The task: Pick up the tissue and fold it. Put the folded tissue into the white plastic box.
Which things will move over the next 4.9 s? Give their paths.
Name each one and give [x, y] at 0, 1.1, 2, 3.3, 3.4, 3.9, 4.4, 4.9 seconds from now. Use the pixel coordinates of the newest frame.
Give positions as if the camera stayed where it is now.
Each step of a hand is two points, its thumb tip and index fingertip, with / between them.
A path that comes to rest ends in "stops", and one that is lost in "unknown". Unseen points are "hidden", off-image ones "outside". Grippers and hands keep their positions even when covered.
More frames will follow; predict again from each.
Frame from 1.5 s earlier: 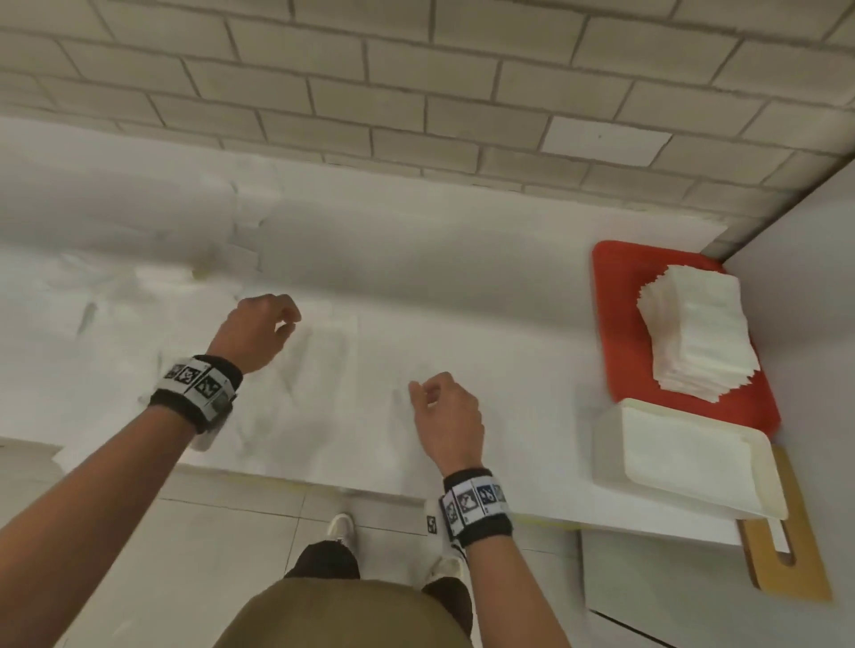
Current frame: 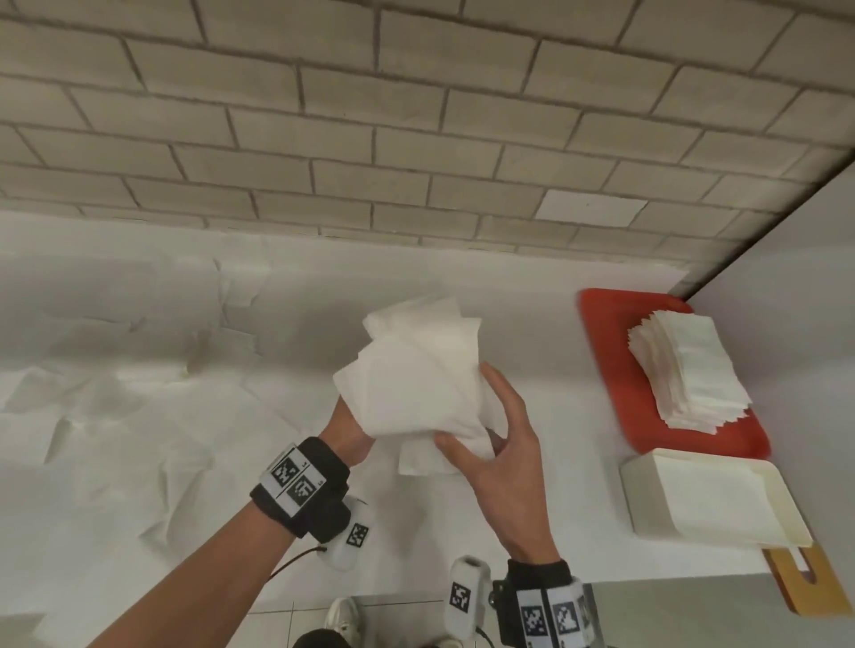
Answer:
bunch of white tissues: [419, 382] [489, 449] [563, 470] [744, 503] [727, 502] [728, 506] [712, 501] [712, 501]
left hand: [425, 395]/[404, 369] [453, 397]/[476, 401] [547, 410]/[572, 423] [726, 491]/[720, 478] [720, 510]/[712, 503] [693, 509]/[704, 514] [285, 493]/[295, 485] [216, 433]/[261, 407]
right hand: [442, 436]/[485, 367] [513, 466]/[520, 461] [609, 420]/[612, 435] [761, 492]/[774, 471] [723, 507]/[727, 483] [737, 502]/[742, 473] [415, 502]/[417, 507] [334, 488]/[345, 484]

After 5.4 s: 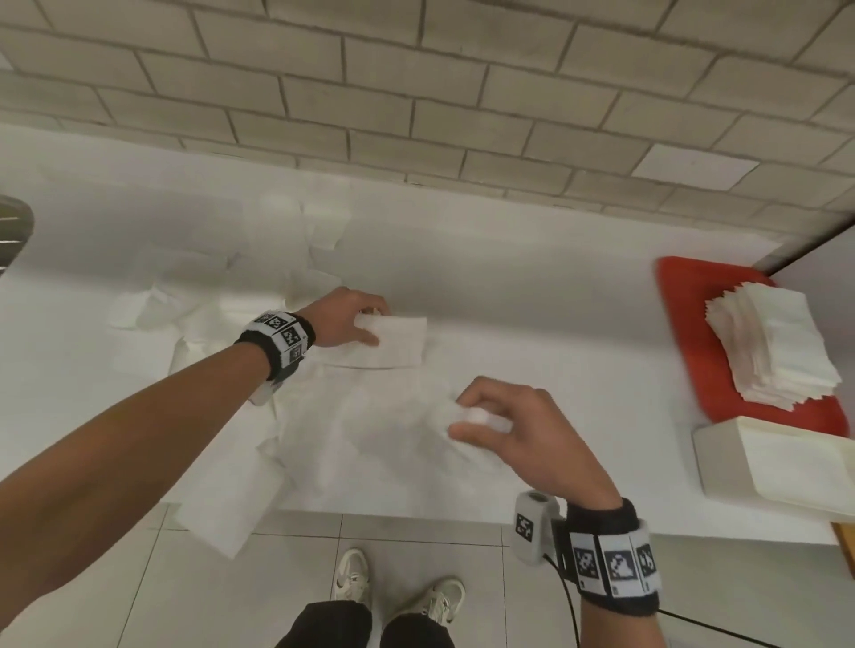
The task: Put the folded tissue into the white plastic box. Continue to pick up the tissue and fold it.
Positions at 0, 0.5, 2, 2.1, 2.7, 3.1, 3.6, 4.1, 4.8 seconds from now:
bunch of white tissues: [385, 342] [422, 355] [433, 396] [440, 391] [381, 393] [299, 389] [467, 454] [848, 541] outside
left hand: [377, 344]/[382, 325] [421, 345]/[431, 336] [415, 346]/[403, 383] [414, 349]/[403, 385] [370, 352]/[363, 332] [282, 357]/[290, 352] [420, 364]/[449, 358] [712, 433]/[717, 425] [793, 446]/[805, 413]
right hand: [448, 429]/[458, 414] [448, 341]/[462, 347] [447, 394]/[460, 389] [435, 421]/[445, 417] [452, 337]/[453, 340] [419, 391]/[429, 383] [479, 376]/[485, 393] [746, 439]/[760, 435] outside

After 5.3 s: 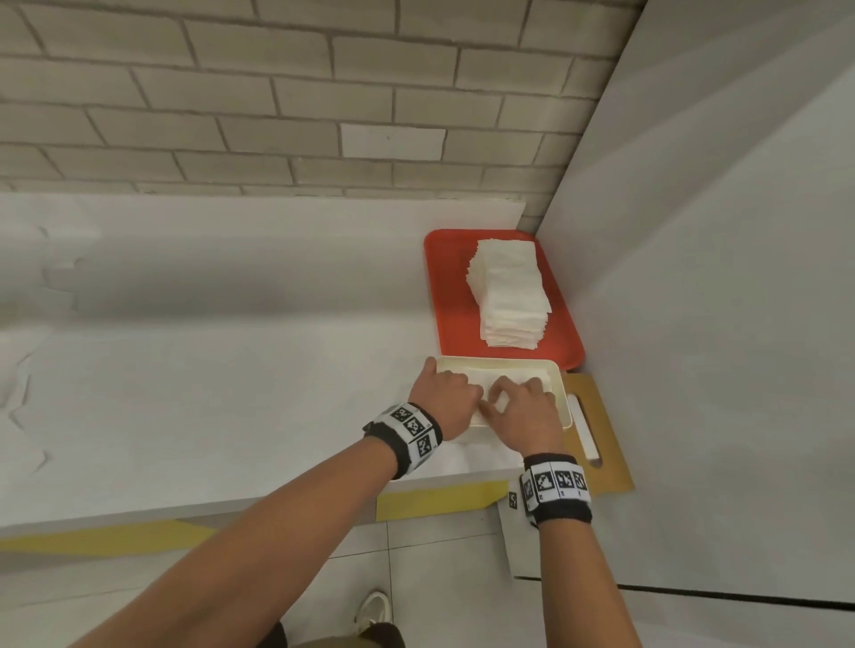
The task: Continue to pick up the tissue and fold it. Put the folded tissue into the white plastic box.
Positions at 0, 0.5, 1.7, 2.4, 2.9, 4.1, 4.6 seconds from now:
bunch of white tissues: [489, 393] [418, 406] hidden hidden hidden hidden hidden
white tissue: hidden hidden outside outside outside [454, 367] [500, 391]
white tissue: outside outside outside outside outside [259, 348] [390, 377]
left hand: [463, 400]/[463, 404] [172, 425]/[185, 417] outside outside outside [242, 339]/[250, 333] [377, 364]/[381, 356]
right hand: [480, 401]/[492, 401] [273, 421]/[261, 422] outside outside outside [500, 353]/[512, 367] [551, 387]/[556, 398]

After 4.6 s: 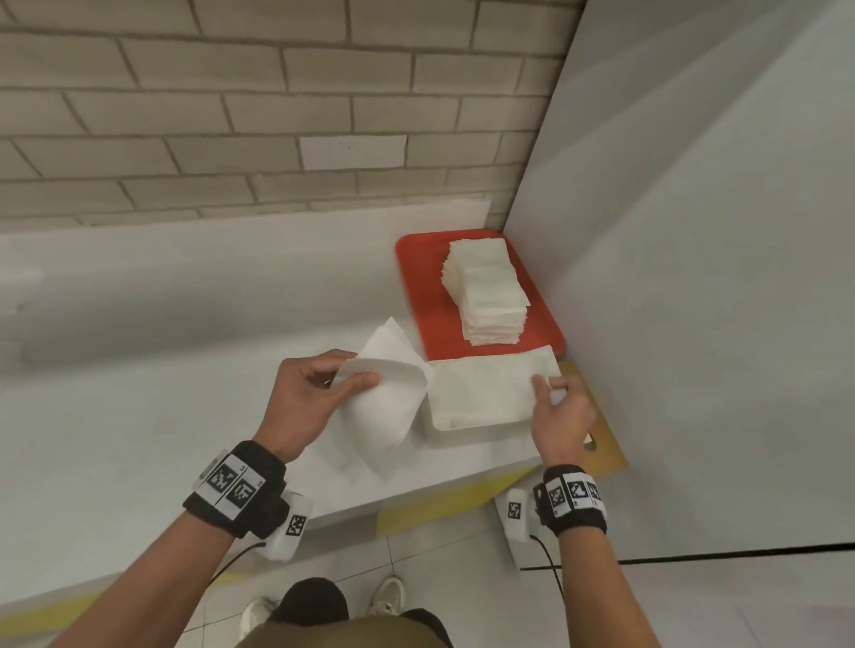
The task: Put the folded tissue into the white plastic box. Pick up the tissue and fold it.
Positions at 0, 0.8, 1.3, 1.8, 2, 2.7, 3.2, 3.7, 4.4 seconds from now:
white tissue: [492, 389] [486, 387] [483, 388] [545, 373] hidden hidden hidden hidden hidden
white tissue: [386, 390] [417, 368] [409, 365] [435, 375] [446, 362] [486, 390] [483, 398] [514, 392] [514, 392]
left hand: [371, 379]/[374, 370] [405, 354]/[407, 346] [402, 353]/[401, 349] [431, 364]/[432, 364] [444, 350]/[433, 358] [460, 381]/[448, 377] [459, 408]/[461, 389] [413, 384]/[416, 359] outside
right hand: [541, 379]/[546, 389] [532, 374]/[546, 378] [473, 391]/[468, 378] [452, 346]/[465, 319] [466, 329]/[476, 323] [523, 376]/[540, 380] [497, 405]/[496, 378] [440, 371]/[443, 348] [41, 407]/[48, 405]

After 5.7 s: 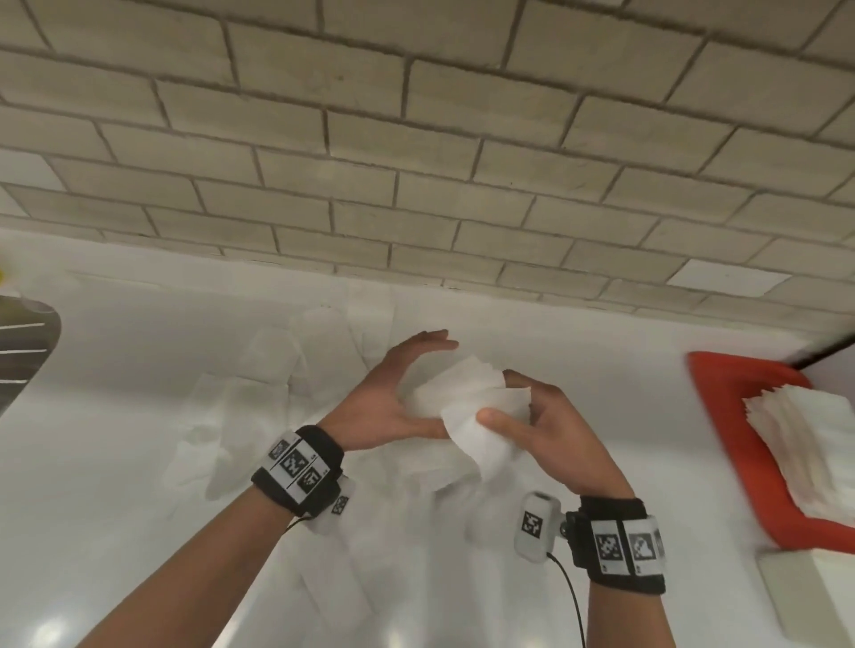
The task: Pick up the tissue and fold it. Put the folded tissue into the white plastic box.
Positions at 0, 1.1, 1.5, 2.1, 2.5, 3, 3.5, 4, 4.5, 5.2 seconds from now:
bunch of white tissues: [465, 408] [515, 498] [541, 531] [570, 580] outside [619, 634] outside outside outside outside
left hand: [455, 427]/[455, 351] [512, 470]/[514, 446] [530, 518]/[529, 487] [521, 544]/[510, 519] [546, 614]/[543, 592] [537, 606]/[536, 582] [561, 619]/[569, 611] [556, 620]/[562, 603] outside outside
right hand: [481, 409]/[475, 394] [555, 473]/[544, 464] [553, 518]/[580, 493] [597, 615]/[610, 599] outside/[650, 640] [647, 642]/[672, 628] outside/[697, 643] outside outside outside

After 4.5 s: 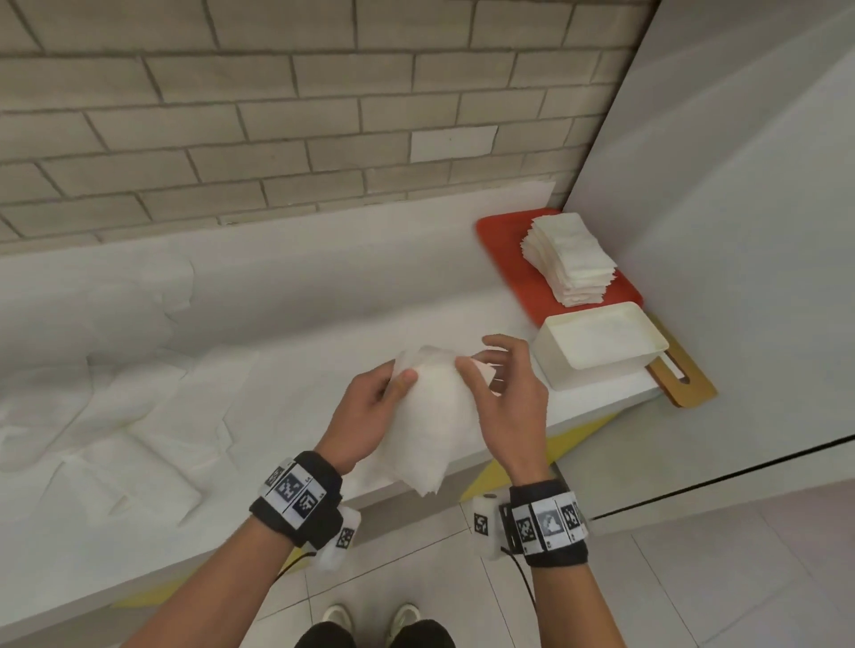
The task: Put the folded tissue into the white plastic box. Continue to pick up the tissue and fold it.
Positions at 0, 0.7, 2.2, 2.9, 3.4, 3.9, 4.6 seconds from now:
bunch of white tissues: [433, 414] [587, 337] [614, 334] [606, 320] hidden hidden hidden
white tissue: hidden hidden hidden [186, 281] [104, 297] [186, 299] [191, 285]
white tissue: [168, 281] [168, 281] [168, 281] [168, 281] [168, 281] [297, 309] [279, 317]
left hand: [413, 369]/[422, 385] [550, 291]/[578, 304] [588, 355]/[590, 344] [387, 314]/[387, 310] [154, 317]/[134, 306] [227, 338]/[231, 340] [229, 282]/[199, 294]
right hand: [465, 360]/[481, 346] [609, 311]/[618, 278] [603, 345]/[609, 325] [477, 335]/[476, 325] [296, 348]/[292, 346] [270, 308]/[317, 296] [260, 273]/[272, 274]

